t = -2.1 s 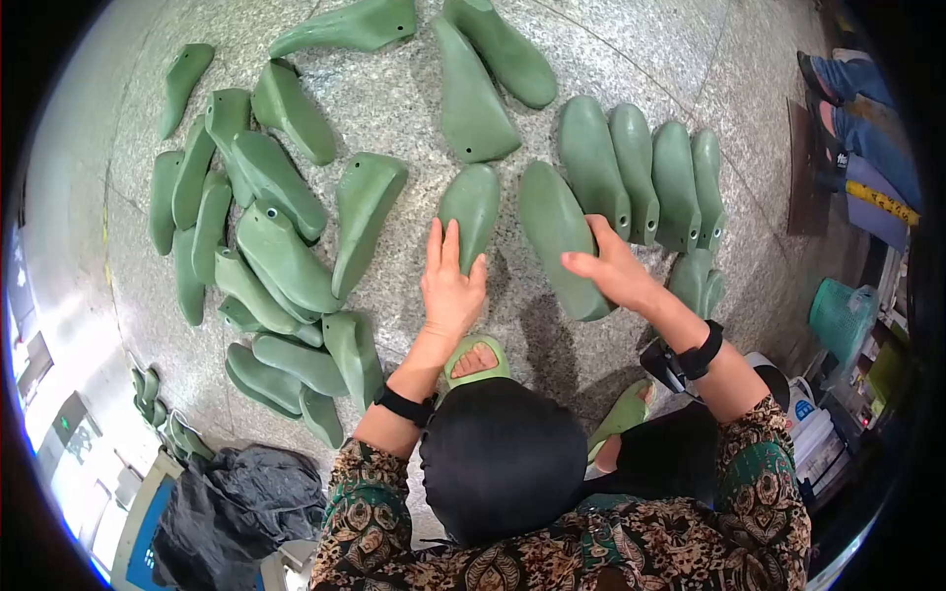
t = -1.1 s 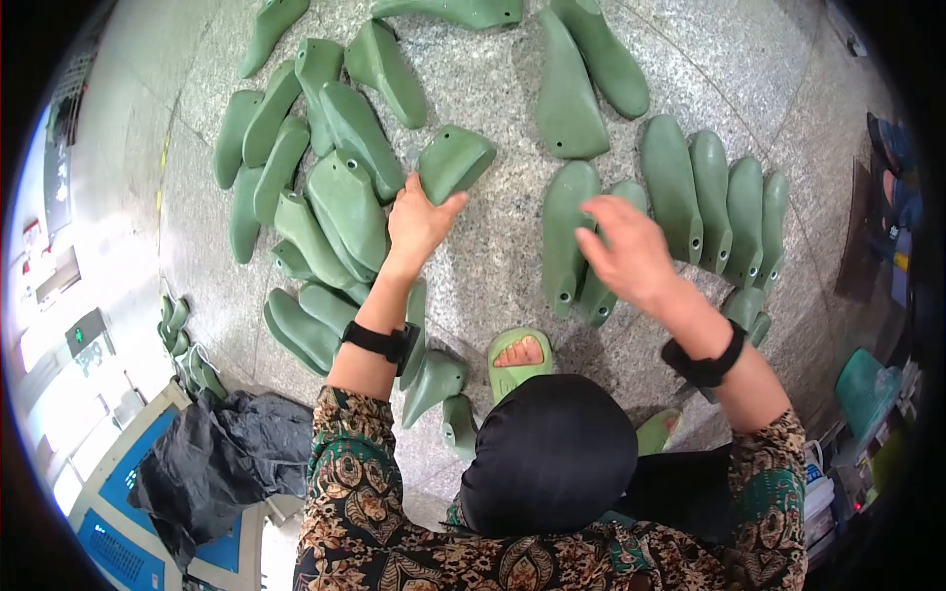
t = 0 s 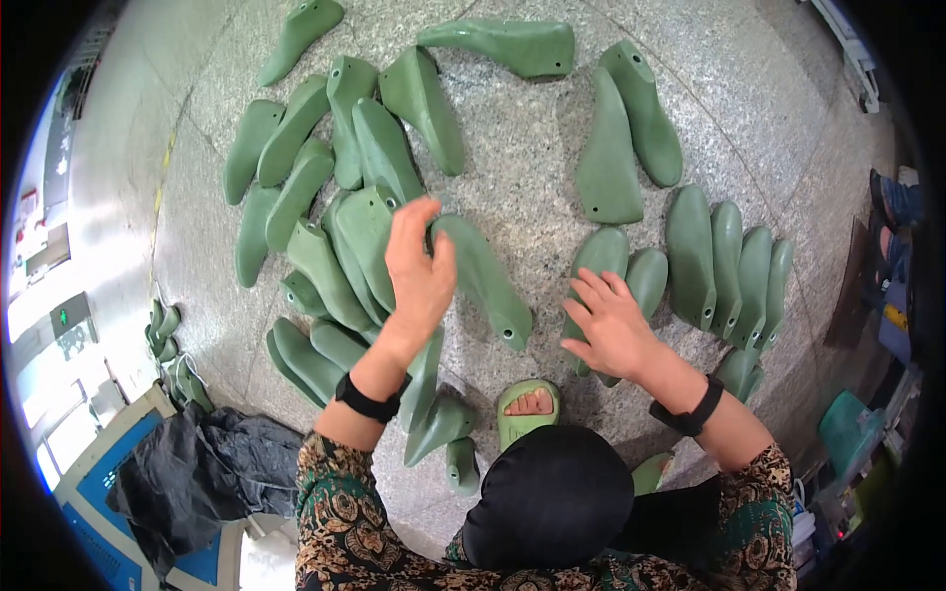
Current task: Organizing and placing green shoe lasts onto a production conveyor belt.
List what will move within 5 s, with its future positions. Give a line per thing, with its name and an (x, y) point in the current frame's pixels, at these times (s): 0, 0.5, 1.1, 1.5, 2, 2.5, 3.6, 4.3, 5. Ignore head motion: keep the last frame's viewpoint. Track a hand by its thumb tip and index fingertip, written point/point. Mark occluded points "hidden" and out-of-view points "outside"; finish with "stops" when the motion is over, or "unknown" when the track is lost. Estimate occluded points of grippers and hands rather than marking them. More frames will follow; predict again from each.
green shoe last: (594, 273) (594, 273) (594, 273) (594, 273) (594, 273) (594, 273) (610, 302) (656, 435) hidden
green shoe last: (643, 284) (643, 284) (643, 284) (643, 284) (643, 284) (643, 284) (648, 289) (682, 426) hidden
green shoe last: (485, 278) (485, 278) (485, 278) (485, 278) (485, 278) (485, 278) (476, 235) (496, 377) outside
green shoe last: (370, 236) (370, 236) (371, 221) (532, 257) (547, 236) (541, 242) (513, 249) (513, 390) outside
left hand: (438, 237)/(437, 207) (411, 312)/(371, 286) (391, 284)/(336, 226) (493, 304)/(529, 198) (415, 350)/(399, 334) (557, 308)/(523, 291) (521, 304)/(476, 284) (507, 418)/(477, 408) outside
right hand: (569, 333)/(574, 302) (619, 315)/(608, 298) (613, 313)/(598, 292) (579, 283)/(587, 234) (528, 310)/(559, 309) (577, 387)/(578, 381) (583, 360)/(615, 343) (638, 446)/(644, 439) unknown

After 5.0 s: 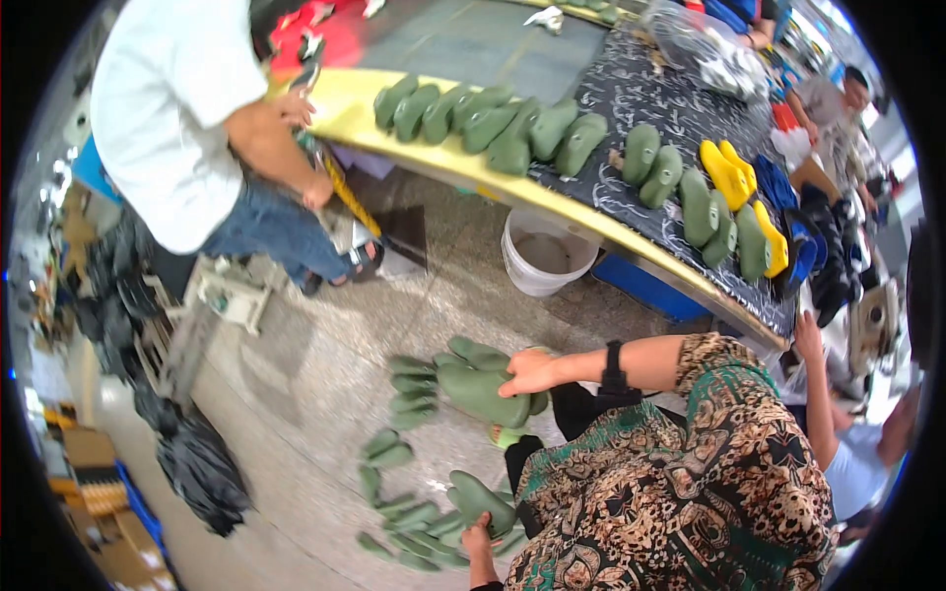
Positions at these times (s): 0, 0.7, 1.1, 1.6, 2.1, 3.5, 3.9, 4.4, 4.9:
green shoe last: (480, 392) (664, 154) (683, 116) stops
green shoe last: (485, 356) (671, 124) (704, 112) (707, 118) stops
green shoe last: (464, 507) (585, 249) (631, 87) (636, 93) stops
green shoe last: (482, 501) (496, 298) (653, 111) (666, 111) stops
green shoe last: (412, 418) (412, 418) (412, 418) (412, 418) (412, 418) (412, 418) (412, 418) (415, 441) (429, 447)
green shoe last: (412, 402) (412, 402) (412, 402) (412, 402) (412, 402) (412, 402) (412, 402) (412, 422) (432, 434)
green shoe last: (414, 384) (414, 384) (414, 384) (414, 384) (414, 384) (414, 384) (414, 384) (424, 406) (454, 415)
green shoe last: (412, 366) (412, 366) (412, 366) (412, 366) (412, 366) (412, 366) (422, 373) (435, 383) (449, 393)
left hand: (485, 514)/(485, 518) (492, 332)/(480, 327) (653, 117)/(623, 127) (680, 139)/(653, 120) (548, 302)/(537, 292) (429, 432)/(419, 434) (432, 416)/(436, 430) (429, 416)/(435, 435) (434, 443)/(441, 451)
right hand: (505, 395)/(520, 382) (680, 159)/(671, 177) (694, 125)/(698, 139) (685, 135)/(697, 137) (689, 105)/(694, 98) (441, 405)/(430, 392) (434, 414)/(431, 398) (429, 414)/(429, 398) (462, 420)/(473, 402)

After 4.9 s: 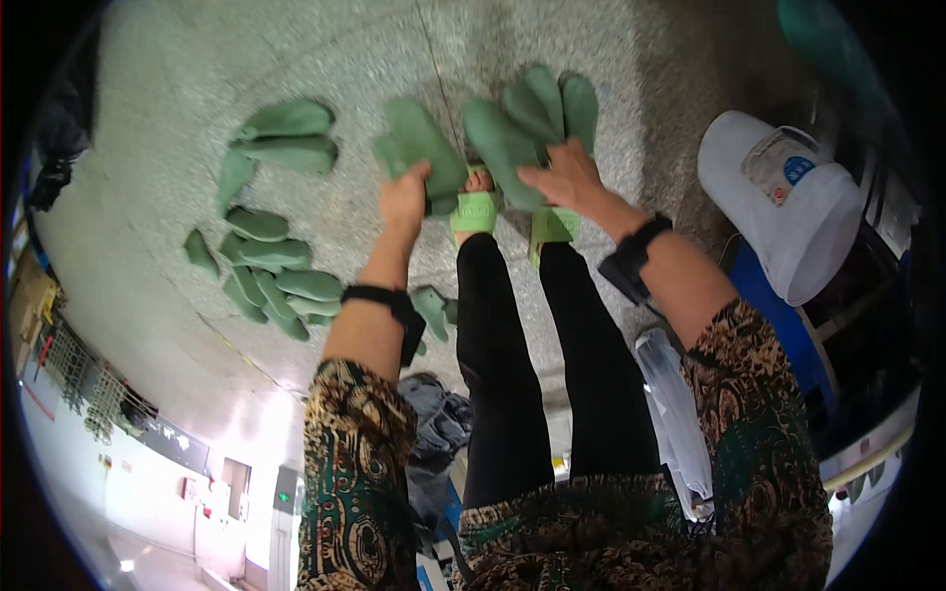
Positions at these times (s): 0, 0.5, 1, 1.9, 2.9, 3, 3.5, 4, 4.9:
green shoe last: (396, 160) (325, 323) (473, 225) (893, 319) (865, 303) (865, 303) hidden hidden hidden
green shoe last: (426, 145) (368, 320) (570, 282) (883, 353) (866, 329) (866, 329) hidden hidden hidden
green shoe last: (500, 148) (721, 232) (873, 385) (869, 345) (866, 301) (866, 301) (866, 301) hidden hidden
green shoe last: (529, 114) (750, 145) (890, 349) hidden (868, 319) (868, 319) hidden hidden hidden
left hand: (422, 164)/(411, 177) (365, 359)/(345, 350) (495, 312)/(454, 283) (886, 357)/(879, 332) (862, 345)/(869, 329) (868, 355)/(876, 344) (839, 344)/(846, 323) (503, 392)/(493, 385) (477, 296)/(496, 288)
right hand: (524, 175)/(547, 158) (750, 294)/(737, 245) (860, 430)/(842, 390) (867, 353)/(859, 339) (852, 308)/(849, 306) (858, 320)/(857, 318) (901, 354)/(905, 330) (753, 310)/(745, 283) (449, 259)/(436, 252)

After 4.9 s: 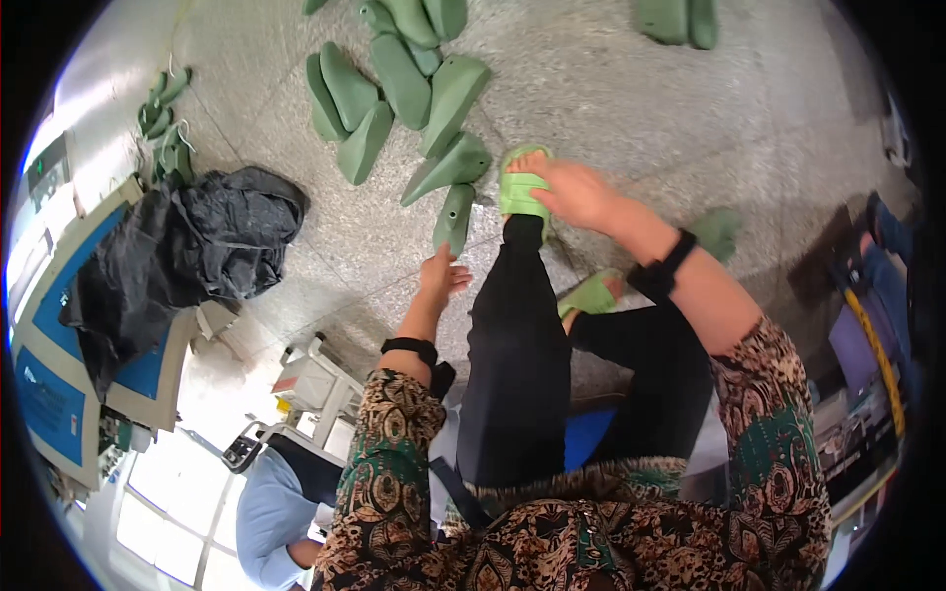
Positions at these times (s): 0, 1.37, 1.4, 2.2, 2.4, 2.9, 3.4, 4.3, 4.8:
green shoe last: (677, 1) (677, 1) (677, 1) (661, 6) (675, 23) (684, 97) stops
green shoe last: (710, 11) (710, 11) (710, 11) (710, 11) (710, 11) (710, 11) (709, 3) (673, 121) (602, 98)
green shoe last: (448, 167) (588, 80) (586, 80) (570, 70) (566, 68) (560, 67) (568, 67) (587, 74) (587, 74)
green shoe last: (454, 220) (666, 100) (662, 98) (688, 72) stops
left hand: (445, 242)/(456, 258) (580, 133)/(559, 112) (582, 134)/(560, 111) (558, 114)/(563, 67) (552, 111)/(558, 65) (549, 111)/(556, 64) (554, 111)/(557, 65) (632, 151)/(633, 101) (569, 130)/(561, 88)
right hand: (542, 197)/(539, 174) (662, 141)/(686, 117) (658, 135)/(683, 112) (649, 23)/(681, 30) (669, 45)/(663, 47) (717, 92)/(728, 89) (698, 38)/(716, 30) (713, 185)/(721, 162) (678, 126)/(696, 124)

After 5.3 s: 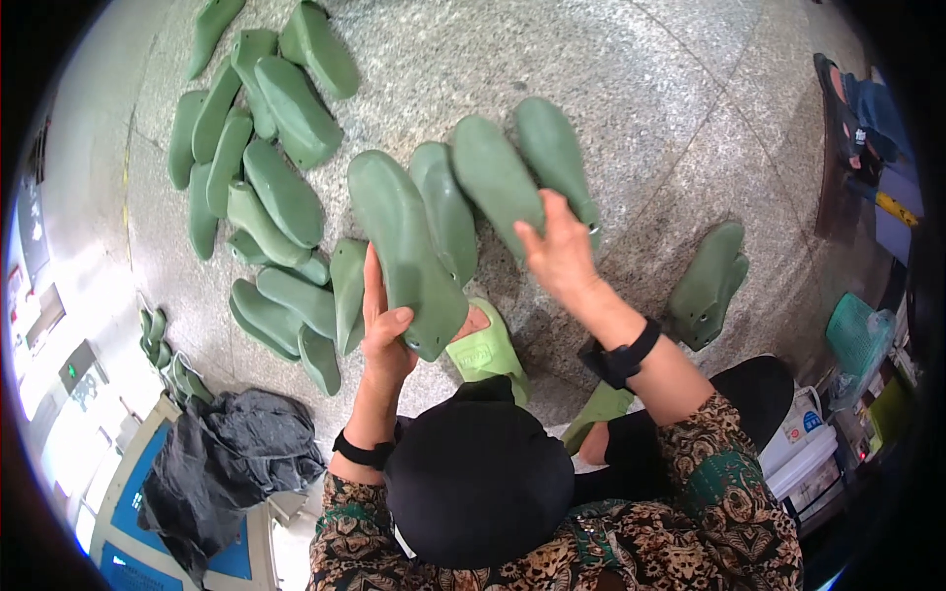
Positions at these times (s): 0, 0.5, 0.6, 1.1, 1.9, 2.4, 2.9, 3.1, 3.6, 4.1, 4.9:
green shoe last: (497, 180) (607, 140) (601, 142) (630, 140) stops
green shoe last: (404, 251) (447, 210) (454, 208) (579, 185) (593, 181) stops
green shoe last: (446, 207) (400, 211) (407, 214) (528, 165) (557, 174) stops
green shoe last: (556, 163) (650, 126) (644, 118) (672, 120) stops
green shoe last: (349, 290) (349, 290) (349, 290) (349, 290) (349, 290) (411, 270) (453, 185) (434, 179) (440, 173) (504, 182) (495, 155)
light green shoe last: (265, 226) (265, 226) (265, 226) (265, 226) (265, 226) (265, 226) (265, 226) (274, 225) (329, 256) (407, 227) (440, 194)
green shoe last: (705, 281) (705, 281) (705, 281) (705, 281) (694, 261) (653, 244) stops
left hand: (398, 311)/(386, 240) (442, 255)/(384, 237) (461, 246)/(399, 233) (602, 219)/(516, 180) (375, 318)/(350, 305) (408, 290)/(394, 254) (247, 208)/(227, 203) (244, 190)/(228, 200) (305, 235)/(294, 228) (421, 271)/(391, 279) (324, 195)/(316, 174)
right hand: (522, 225)/(542, 193) (620, 184)/(644, 157) (621, 173)/(645, 138) (648, 162)/(666, 136) (702, 233)/(722, 237) (577, 226)/(576, 158) (501, 235)/(514, 212) (460, 218)/(451, 171) (460, 210)/(452, 161) (504, 191)/(519, 150) (472, 223)/(472, 176)

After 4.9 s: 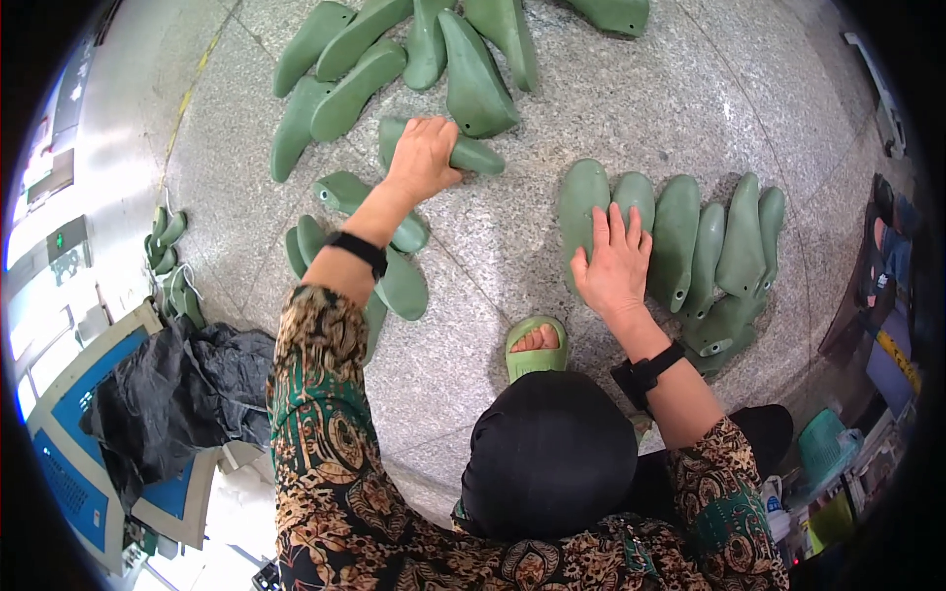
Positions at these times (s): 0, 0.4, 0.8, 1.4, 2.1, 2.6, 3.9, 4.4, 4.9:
green shoe last: (443, 148) (526, 247) (534, 253) stops
green shoe last: (476, 78) (476, 78) (481, 93) (485, 238) (492, 267) stops
green shoe last: (399, 281) (399, 281) (399, 281) (399, 281) (400, 272) (466, 138) (493, 128) stops
green shoe last: (374, 319) (374, 319) (374, 319) (374, 319) (374, 319) (374, 319) (374, 319) (397, 326) (456, 104)
left hand: (451, 168)/(454, 144) (532, 233)/(506, 183) (499, 74)/(448, 66) (493, 267)/(468, 242) (399, 241)/(358, 245) (475, 178)/(435, 147) (355, 309)/(327, 297) (405, 323)/(380, 309) (474, 111)/(432, 97)

